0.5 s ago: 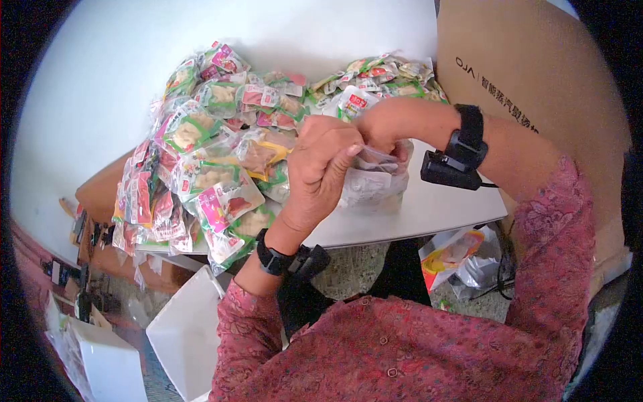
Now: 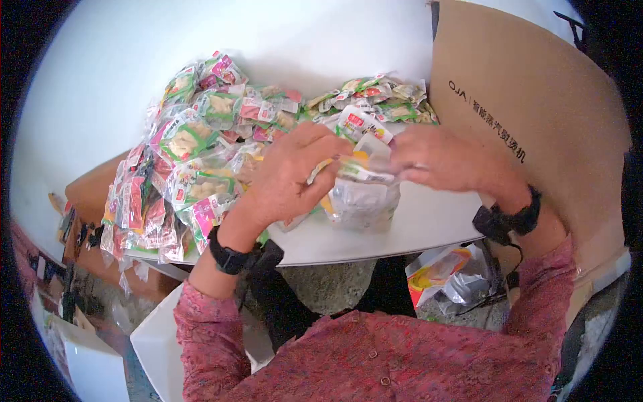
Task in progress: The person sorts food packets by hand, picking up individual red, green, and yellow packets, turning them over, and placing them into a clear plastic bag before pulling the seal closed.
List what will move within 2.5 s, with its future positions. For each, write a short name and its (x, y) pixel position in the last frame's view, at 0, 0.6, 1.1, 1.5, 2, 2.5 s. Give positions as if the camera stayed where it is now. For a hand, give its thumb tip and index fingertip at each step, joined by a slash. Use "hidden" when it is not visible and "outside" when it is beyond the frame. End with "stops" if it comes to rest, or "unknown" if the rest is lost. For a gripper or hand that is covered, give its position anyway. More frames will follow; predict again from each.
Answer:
clear zip bag of food packets: (360, 183) (363, 194) (376, 173) (370, 172) (371, 187) (387, 158)
left hand: (333, 163)/(342, 152) (309, 172)/(311, 165) (305, 95)/(309, 97) (318, 112)/(318, 111) (348, 160)/(349, 141) (368, 169)/(366, 167)
right hand: (411, 178)/(401, 167) (418, 201)/(426, 195) (436, 107)/(446, 108) (430, 135)/(436, 137) (410, 157)/(416, 154) (415, 117)/(413, 110)

